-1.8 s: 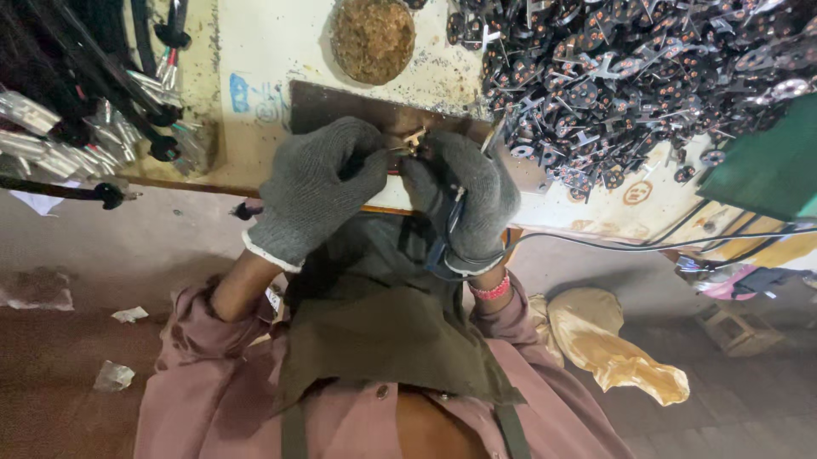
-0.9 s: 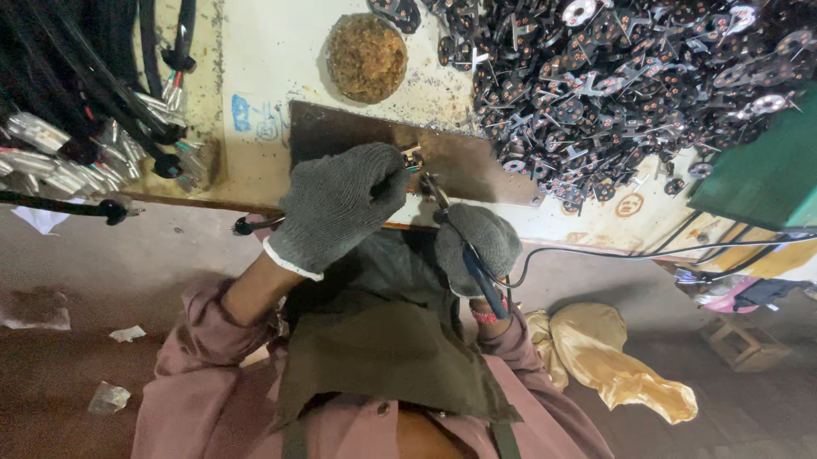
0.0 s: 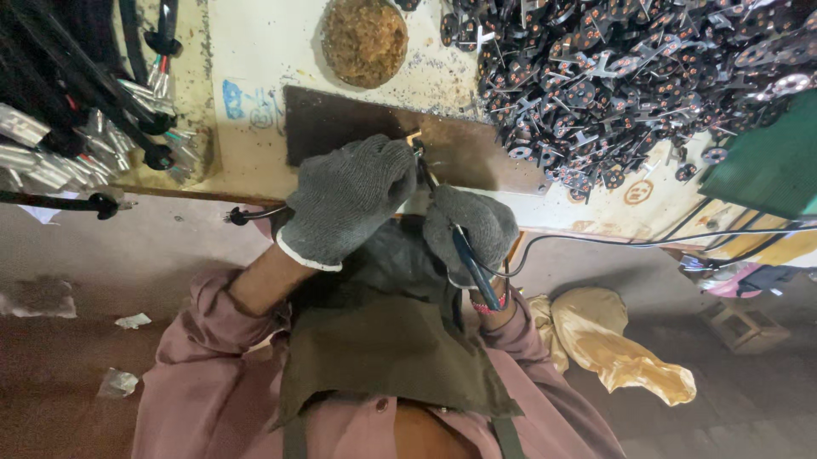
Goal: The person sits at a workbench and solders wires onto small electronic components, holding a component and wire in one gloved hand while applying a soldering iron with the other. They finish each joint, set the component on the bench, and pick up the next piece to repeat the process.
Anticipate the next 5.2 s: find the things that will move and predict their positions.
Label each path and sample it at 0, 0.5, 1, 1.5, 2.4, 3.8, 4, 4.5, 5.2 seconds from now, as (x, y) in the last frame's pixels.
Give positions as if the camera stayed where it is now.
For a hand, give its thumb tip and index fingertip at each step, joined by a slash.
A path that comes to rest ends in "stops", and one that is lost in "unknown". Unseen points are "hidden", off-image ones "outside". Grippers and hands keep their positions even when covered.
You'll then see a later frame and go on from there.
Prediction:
soldering iron with blue handle: (458, 236) (458, 235) (458, 233) (458, 232) (539, 290) (479, 218) (486, 217) (456, 218) (488, 216)
black cable with colored wires: (262, 214) (260, 215) (262, 209) (261, 213) (247, 213) (391, 178) (395, 181) (393, 188) (404, 171)
small round black component with metal tab: (415, 143) (413, 143) (412, 143) (413, 143) (388, 158) (416, 142) (426, 156) (421, 154) (417, 142)
left hand: (405, 166)/(395, 167) (406, 162)/(400, 158) (406, 172)/(399, 163) (405, 166)/(397, 166) (385, 174)/(383, 169) (405, 224)/(388, 159) (389, 197)/(379, 166) (394, 205)/(402, 155) (396, 192)/(395, 178)
right hand: (435, 220)/(446, 200) (431, 217)/(443, 197) (431, 220)/(443, 199) (439, 199)/(446, 189) (492, 249)/(483, 228) (433, 192)/(475, 173) (473, 197)/(494, 165) (451, 206)/(445, 171) (429, 208)/(479, 174)

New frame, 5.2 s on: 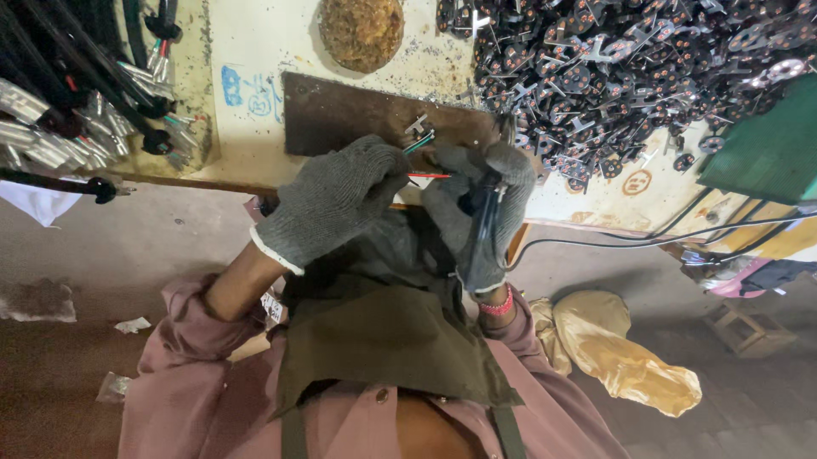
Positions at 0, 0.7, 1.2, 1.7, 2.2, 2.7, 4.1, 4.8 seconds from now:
soldering iron with blue handle: (492, 204) (486, 198) (509, 211) (495, 212) (461, 202) (456, 204) (455, 231) (460, 230)
black cable with colored wires: (406, 159) (407, 156) (402, 160) (320, 81) (404, 165) (418, 168) (266, 203) (261, 203)
small round black component with metal tab: (419, 129) (415, 125) (404, 130) (303, 36) (414, 148) (422, 140) (410, 149) (410, 146)
left hand: (399, 180)/(398, 166) (401, 173)/(398, 161) (392, 167)/(387, 161) (341, 95)/(332, 80) (389, 177)/(394, 156) (400, 175)/(415, 156) (405, 173)/(403, 159) (406, 169)/(400, 153)
right hand: (432, 198)/(481, 162) (436, 181)/(472, 149) (454, 189)/(500, 181) (459, 176)/(500, 167) (465, 168)/(450, 148) (414, 178)/(445, 151) (423, 217)/(440, 200) (431, 218)/(445, 195)

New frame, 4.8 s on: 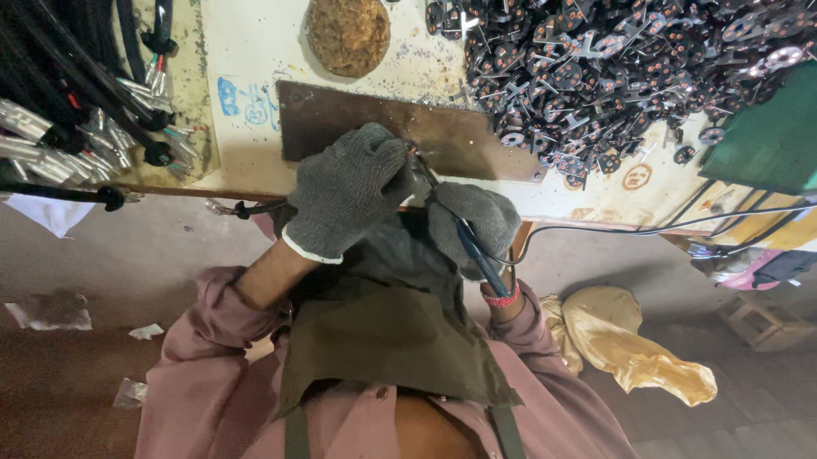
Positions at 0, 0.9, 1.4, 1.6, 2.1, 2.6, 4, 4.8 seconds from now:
soldering iron with blue handle: (462, 229) (465, 222) (465, 226) (482, 228) (465, 226) (463, 233) (478, 196) (493, 198)
black cable with colored wires: (266, 208) (267, 207) (268, 207) (267, 206) (268, 206) (270, 207) (234, 205) (231, 203)
small round black component with metal tab: (410, 148) (412, 150) (413, 149) (416, 152) (414, 150) (415, 150) (368, 136) (373, 138)
left hand: (407, 170)/(400, 154) (407, 176)/(401, 165) (409, 175)/(405, 161) (410, 174)/(406, 155) (406, 177)/(405, 158) (407, 174)/(405, 161) (357, 147)/(354, 143) (362, 155)/(359, 146)
right hand: (434, 218)/(446, 195) (439, 211)/(447, 189) (437, 225)/(446, 201) (454, 220)/(468, 195) (435, 221)/(448, 203) (434, 232)/(447, 212) (448, 165)/(455, 137) (468, 164)/(467, 143)

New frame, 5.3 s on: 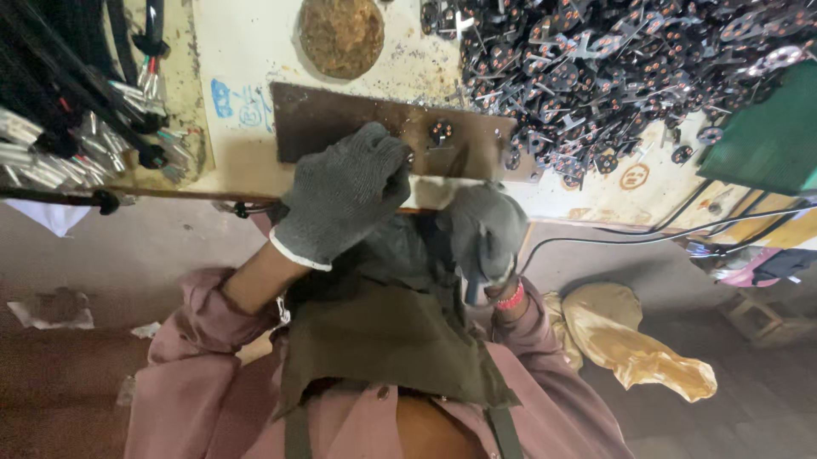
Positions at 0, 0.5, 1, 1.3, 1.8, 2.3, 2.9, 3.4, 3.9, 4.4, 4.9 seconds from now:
soldering iron with blue handle: (481, 249) (441, 210) (500, 212) (493, 201) (504, 226) (448, 207) (477, 200) (470, 215) (477, 218) (487, 221) (498, 223)
black cable with colored wires: (260, 209) (265, 207) (409, 135) hidden hidden hidden hidden hidden hidden hidden hidden
black cable with colored wires: (153, 22) (153, 22) (153, 22) (153, 22) (152, 96) (306, 153) (390, 183) (390, 177) (389, 194) (398, 196) (406, 201)
left hand: (402, 175)/(400, 164) (404, 190)/(392, 159) (361, 154)/(356, 121) (464, 235)/(517, 205) (217, 41)/outside (383, 212)/(380, 188) (386, 191)/(386, 172) (384, 199)/(388, 192) (375, 193)/(380, 187) (392, 207)/(388, 187) (387, 216)/(392, 194)
right hand: (455, 229)/(458, 207) (432, 189)/(426, 177) (495, 171)/(496, 157) (494, 172)/(497, 158) (499, 195)/(504, 172) (438, 170)/(430, 166) (423, 184)/(463, 156) (420, 205)/(457, 172) (418, 201)/(466, 166) (420, 201)/(465, 179) (429, 200)/(444, 185)

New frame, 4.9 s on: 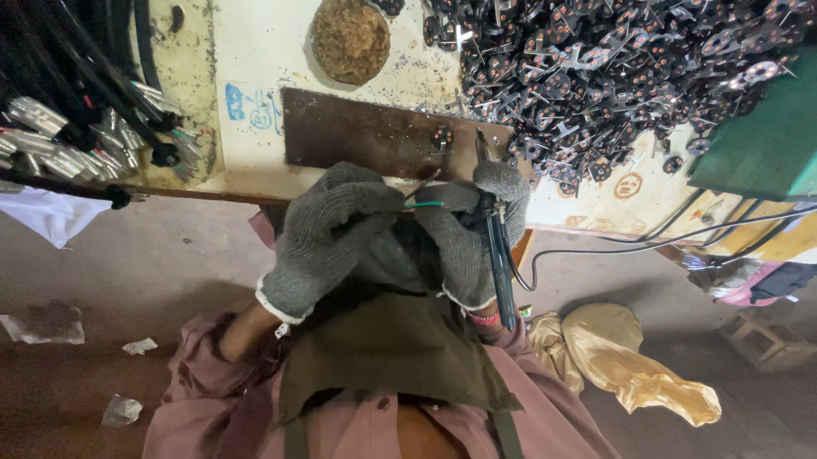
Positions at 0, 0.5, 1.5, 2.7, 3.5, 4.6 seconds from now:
soldering iron with blue handle: (495, 229) (481, 240) (487, 237) (487, 221) (482, 209) (450, 235)
black cable with colored wires: (406, 205) (407, 212) (396, 204) (413, 203) (322, 121) (270, 210)
small round black component with metal tab: (442, 136) (442, 136) (442, 136) (442, 136) (442, 136) (406, 139)
left hand: (388, 219)/(393, 197) (393, 219)/(392, 198) (386, 204)/(389, 200) (399, 217)/(402, 210) (322, 105)/(311, 107) (402, 168)/(397, 159)
right hand: (428, 208)/(443, 193) (418, 219)/(462, 195) (419, 228)/(470, 196) (429, 206)/(458, 186) (439, 172)/(475, 157) (424, 221)/(436, 205)

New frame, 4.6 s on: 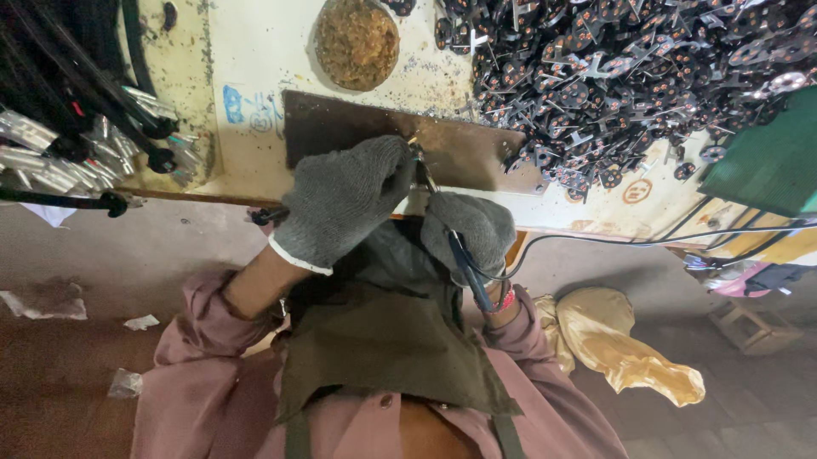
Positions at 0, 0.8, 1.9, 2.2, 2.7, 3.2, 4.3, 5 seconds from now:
soldering iron with blue handle: (453, 237) (459, 237) (465, 230) (468, 229) (467, 230) (491, 234) (468, 186) (484, 216)
black cable with colored wires: (271, 214) (272, 215) (273, 214) (274, 214) (269, 216) (258, 215) (257, 210) (406, 182)
small round black component with metal tab: (414, 148) (416, 149) (417, 146) (417, 143) (420, 143) (396, 166) (419, 149) (405, 167)
left hand: (406, 169)/(401, 159) (409, 166)/(401, 159) (410, 167)/(403, 160) (411, 169)/(402, 159) (411, 161)/(398, 158) (388, 172)/(381, 165) (400, 163)/(391, 152) (397, 190)/(403, 178)
right hand: (428, 221)/(440, 206) (433, 218)/(446, 204) (447, 200)/(446, 188) (445, 206)/(447, 197) (444, 210)/(452, 197) (450, 230)/(477, 198) (431, 165)/(453, 148) (420, 196)/(473, 172)

